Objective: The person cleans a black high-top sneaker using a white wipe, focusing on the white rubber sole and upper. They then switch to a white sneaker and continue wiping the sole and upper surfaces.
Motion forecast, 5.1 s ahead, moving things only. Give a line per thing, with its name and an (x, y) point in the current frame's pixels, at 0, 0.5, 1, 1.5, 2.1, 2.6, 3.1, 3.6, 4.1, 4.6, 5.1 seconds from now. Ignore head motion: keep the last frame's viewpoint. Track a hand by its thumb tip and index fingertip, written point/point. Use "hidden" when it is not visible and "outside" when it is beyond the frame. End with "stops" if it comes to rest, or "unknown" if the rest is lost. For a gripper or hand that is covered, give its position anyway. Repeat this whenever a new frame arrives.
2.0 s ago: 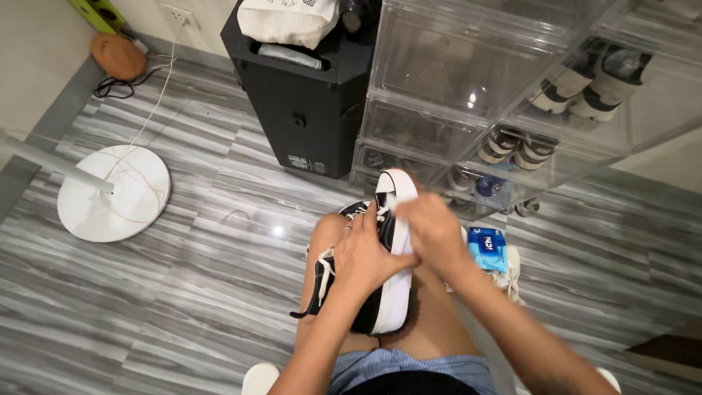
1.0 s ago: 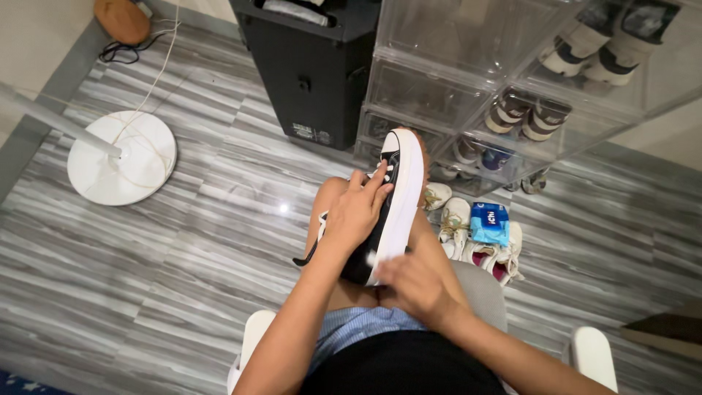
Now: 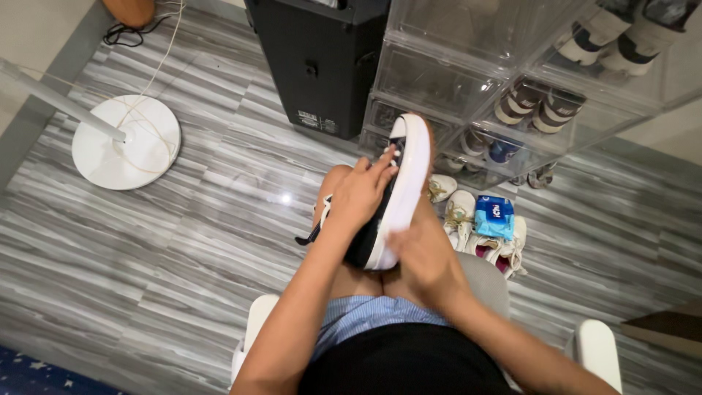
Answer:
black high-top sneaker: (393, 197) (392, 199) (317, 132) (281, 193) stops
black high-top sneaker: (359, 163) (359, 163) (359, 163) (359, 163) (340, 145) (322, 140) (360, 189) (380, 246) (373, 223) (368, 207) (361, 204)
white wipe: (388, 237) (383, 228) (430, 191) hidden hidden (436, 227) (447, 197) (419, 184) (394, 201) (344, 254) (336, 272)
left hand: (394, 171)/(394, 148) (394, 171)/(394, 149) (353, 119)/(333, 84) (297, 188)/(284, 174) (351, 201)/(339, 181) (327, 182)/(325, 182) (317, 224)/(319, 227) (337, 226)/(330, 229) (322, 188)/(336, 194) (330, 182)/(350, 196) (330, 185)/(349, 198)
right hand: (397, 247)/(391, 241) (399, 245)/(392, 242) (454, 207)/(447, 203) (431, 221)/(420, 226) (429, 240)/(425, 245) (444, 221)/(440, 218) (459, 207)/(461, 191) (428, 199)/(429, 194) (415, 220)/(406, 204) (365, 272)/(354, 259) (349, 291)/(340, 281)

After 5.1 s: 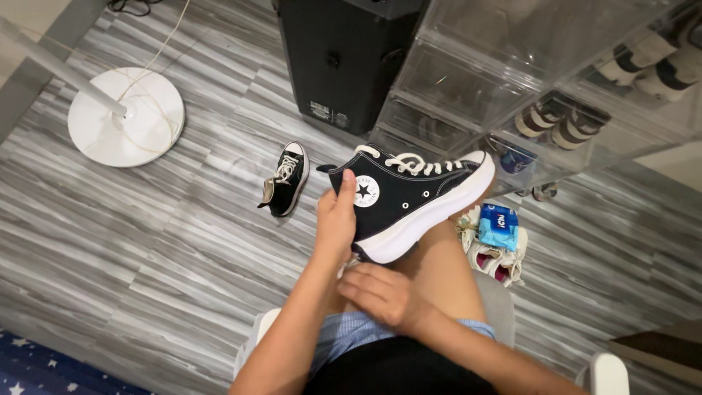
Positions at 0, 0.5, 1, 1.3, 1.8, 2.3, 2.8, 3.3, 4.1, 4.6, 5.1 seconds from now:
black high-top sneaker: (404, 202) (401, 191) (401, 195) (414, 200) (405, 202) (407, 206) (412, 203) (405, 212) (410, 208) (417, 212) (410, 206)
white wipe: (348, 267) (411, 194) (401, 205) (390, 224) (494, 158) (482, 147) (495, 149) (427, 166) (362, 246) (325, 296) (350, 282)
left hand: (346, 175)/(363, 191) (346, 173)/(359, 182) (350, 177)/(365, 181) (363, 178)/(364, 196) (352, 177)/(361, 186) (355, 182)/(362, 197) (359, 179)/(365, 198) (359, 181)/(374, 177) (345, 178)/(365, 173) (351, 180)/(369, 174) (342, 178)/(370, 184)
right hand: (359, 287)/(352, 277) (429, 216)/(419, 207) (415, 216)/(402, 212) (412, 244)/(400, 233) (496, 179)/(492, 171) (504, 157)/(499, 148) (501, 176)/(493, 165) (433, 197)/(440, 179) (399, 263)/(380, 243) (364, 298)/(348, 289) (390, 293)/(362, 290)

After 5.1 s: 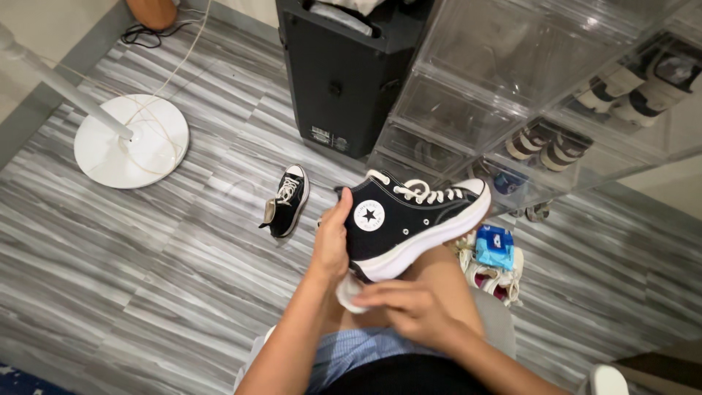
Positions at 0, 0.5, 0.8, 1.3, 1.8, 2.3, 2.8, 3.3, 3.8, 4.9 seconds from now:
black high-top sneaker: (406, 222) (391, 215) (400, 201) (379, 217) (367, 221) (369, 220) (378, 210) (358, 220) (359, 209) (365, 205)
white wipe: (350, 293) (460, 238) (450, 213) (436, 191) (408, 184) (409, 187) (427, 217) (431, 182) (438, 174) (443, 186)
left hand: (343, 196)/(369, 202) (367, 234)/(361, 193) (405, 232)/(389, 168) (408, 284)/(391, 249) (385, 258)/(384, 246) (386, 249)/(385, 250) (385, 228)/(388, 226) (411, 234)/(397, 172) (419, 227)/(398, 172) (421, 221)/(410, 175)
right hand: (388, 304)/(361, 300) (479, 234)/(481, 223) (463, 207)/(468, 196) (445, 225)/(429, 202) (419, 189)/(403, 176) (425, 194)/(409, 179) (443, 233)/(434, 220) (446, 190)/(445, 179) (448, 194)/(442, 179) (453, 188)/(446, 178)

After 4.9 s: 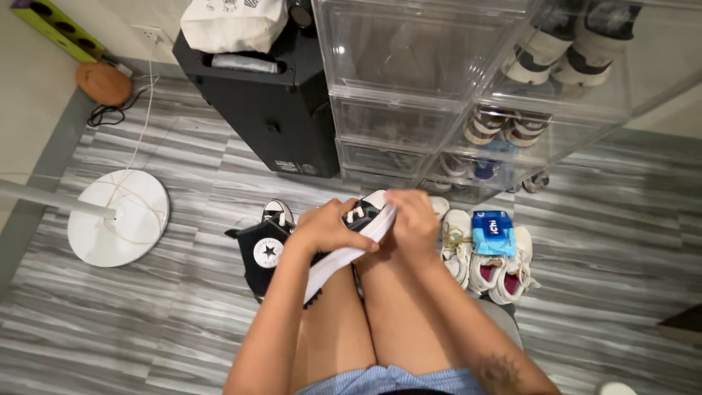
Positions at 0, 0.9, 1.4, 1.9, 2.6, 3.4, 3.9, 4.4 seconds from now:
black high-top sneaker: (313, 250) (360, 315) (360, 321) (357, 325) (358, 323) (359, 323) (360, 322) (359, 315)
white wipe: (387, 208) (412, 243) (395, 236) (367, 254) (399, 236) (382, 243) (391, 237) (408, 231)
left hand: (372, 254)/(357, 201) (372, 339)/(334, 281) (349, 322)/(320, 287) (354, 312)/(322, 286) (354, 311)/(321, 283) (353, 309)/(321, 283) stops
right hand: (399, 208)/(387, 200) (421, 236)/(412, 226) (411, 237)/(395, 231) (386, 256)/(370, 250) (413, 241)/(406, 226) (394, 251)/(379, 242) (412, 247)/(391, 239) (430, 247)/(412, 231)

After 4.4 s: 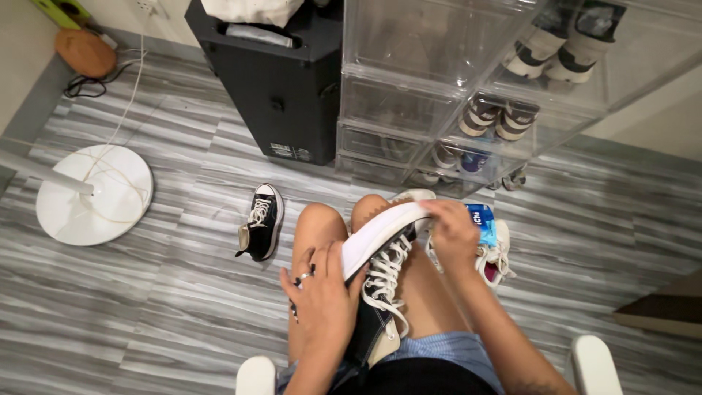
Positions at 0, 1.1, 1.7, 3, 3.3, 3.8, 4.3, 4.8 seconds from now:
black high-top sneaker: (373, 276) (374, 276) (376, 275) (367, 245) (367, 245) (369, 247) (374, 265) (364, 276)
white wipe: (420, 202) (402, 198) (423, 210) (423, 221) (416, 204) (418, 210) (418, 192) (406, 193)
left hand: (363, 269)/(335, 243) (366, 265)/(337, 241) (366, 266)/(339, 237) (356, 239)/(336, 230) (359, 239)/(335, 226) (359, 240)/(337, 233) (366, 252)/(337, 230) (353, 290)/(293, 261)
right hand: (440, 217)/(425, 201) (419, 213)/(406, 203) (435, 223)/(425, 209) (433, 234)/(424, 225) (428, 220)/(419, 208) (435, 230)/(422, 220) (422, 211)/(413, 203) (417, 207)/(406, 201)

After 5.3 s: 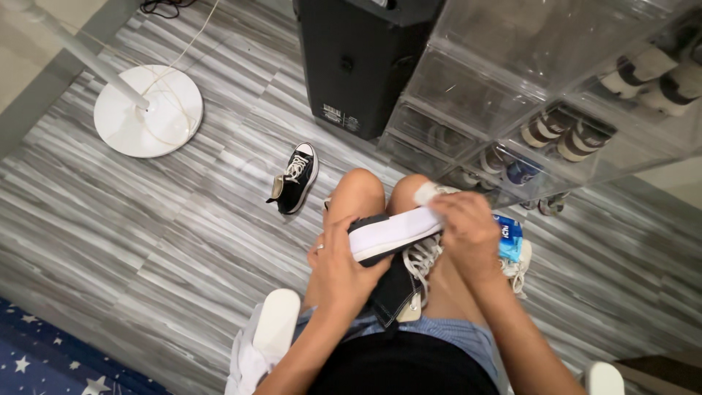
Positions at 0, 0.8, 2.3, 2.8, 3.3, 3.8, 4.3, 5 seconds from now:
black high-top sneaker: (395, 259) (387, 250) (409, 240) (391, 246) (409, 236) (396, 244) (408, 244) (413, 244)
white wipe: (428, 194) (455, 198) (333, 232) (447, 201) (348, 214) (475, 197) (335, 218) (339, 221)
left hand: (386, 257)/(354, 218) (374, 249)/(324, 215) (357, 238)/(334, 213) (379, 251)/(331, 217) (359, 246)/(330, 214) (379, 251)/(333, 217) (346, 241)/(329, 216) (346, 239)/(326, 213)
right hand: (445, 212)/(433, 201) (457, 223)/(448, 214) (349, 258)/(332, 248) (463, 219)/(451, 214) (360, 245)/(351, 234) (479, 217)/(472, 211) (333, 249)/(326, 242) (339, 254)/(329, 247)

